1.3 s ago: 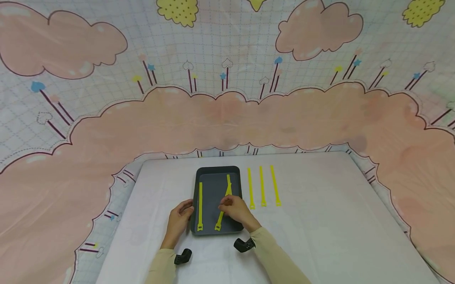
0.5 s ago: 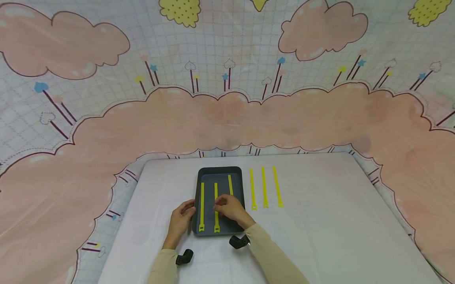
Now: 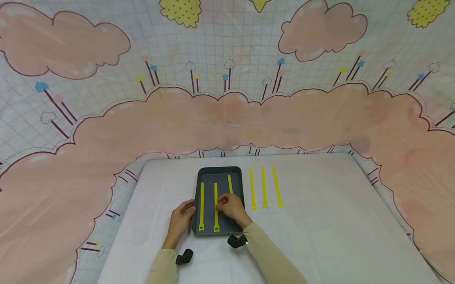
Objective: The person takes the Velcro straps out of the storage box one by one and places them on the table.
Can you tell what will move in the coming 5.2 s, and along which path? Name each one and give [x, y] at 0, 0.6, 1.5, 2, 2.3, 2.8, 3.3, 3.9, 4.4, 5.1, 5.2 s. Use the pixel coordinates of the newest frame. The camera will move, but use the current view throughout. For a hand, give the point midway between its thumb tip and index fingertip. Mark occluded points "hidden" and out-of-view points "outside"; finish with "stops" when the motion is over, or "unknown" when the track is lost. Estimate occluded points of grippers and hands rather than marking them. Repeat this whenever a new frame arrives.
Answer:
yellow Velcro strap: [216, 207] [217, 207] [217, 205] [216, 199] [219, 198] [223, 194] [238, 191] [261, 187] [274, 186] [284, 185] [285, 186]
right hand: [211, 205] [213, 205] [214, 206] [212, 202] [214, 197] [219, 194] [233, 191] [256, 187] [269, 186] [280, 185] [281, 186]

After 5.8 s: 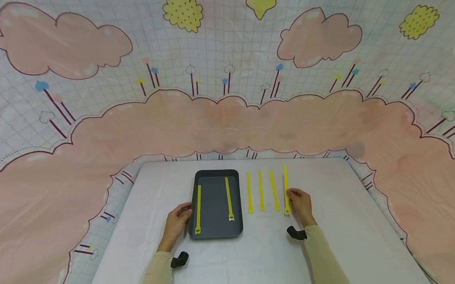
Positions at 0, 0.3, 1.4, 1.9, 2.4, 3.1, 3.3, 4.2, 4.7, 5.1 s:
right hand: [283, 191] [282, 190] [283, 189] [278, 188] [267, 186] [246, 189] [240, 191] [221, 194] [217, 197] [214, 200]

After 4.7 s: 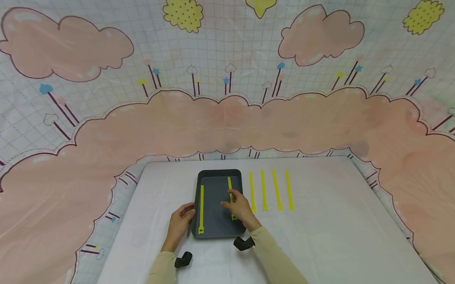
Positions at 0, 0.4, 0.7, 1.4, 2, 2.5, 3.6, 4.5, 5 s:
yellow Velcro strap: [232, 199] [225, 201] [224, 202] [223, 202] [222, 205] [223, 202] [221, 194] [252, 187] [268, 186]
right hand: [220, 196] [217, 200] [217, 198] [217, 199] [217, 203] [215, 199] [214, 190] [246, 182] [263, 182]

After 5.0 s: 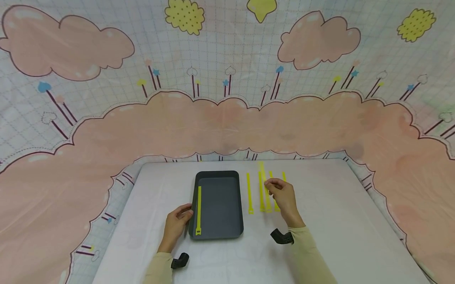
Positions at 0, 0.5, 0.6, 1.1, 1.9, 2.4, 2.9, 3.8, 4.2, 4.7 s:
yellow Velcro strap: [266, 187] [280, 188] [283, 189] [293, 192] [300, 195] [301, 195] [302, 194] [300, 191] stops
right hand: [261, 183] [275, 184] [278, 184] [289, 186] [296, 189] [295, 189] [296, 188] stops

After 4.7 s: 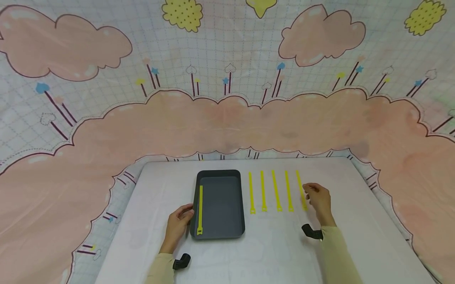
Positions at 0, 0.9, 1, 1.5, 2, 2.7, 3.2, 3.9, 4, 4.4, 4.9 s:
right hand: [299, 185] [268, 189] [264, 190] [240, 194] [223, 198] [205, 202] [200, 206] [194, 208] [194, 209] [191, 211] [191, 213]

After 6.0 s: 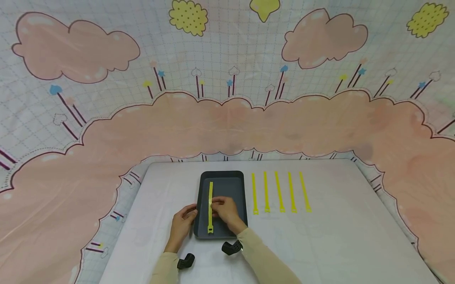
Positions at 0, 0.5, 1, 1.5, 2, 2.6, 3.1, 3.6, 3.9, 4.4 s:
yellow Velcro strap: [210, 207] [217, 200] [230, 198] [247, 198] [264, 197] [290, 197] [306, 195] [315, 193] stops
right hand: [206, 203] [213, 196] [226, 194] [243, 194] [261, 194] [287, 193] [302, 190] [310, 188] stops

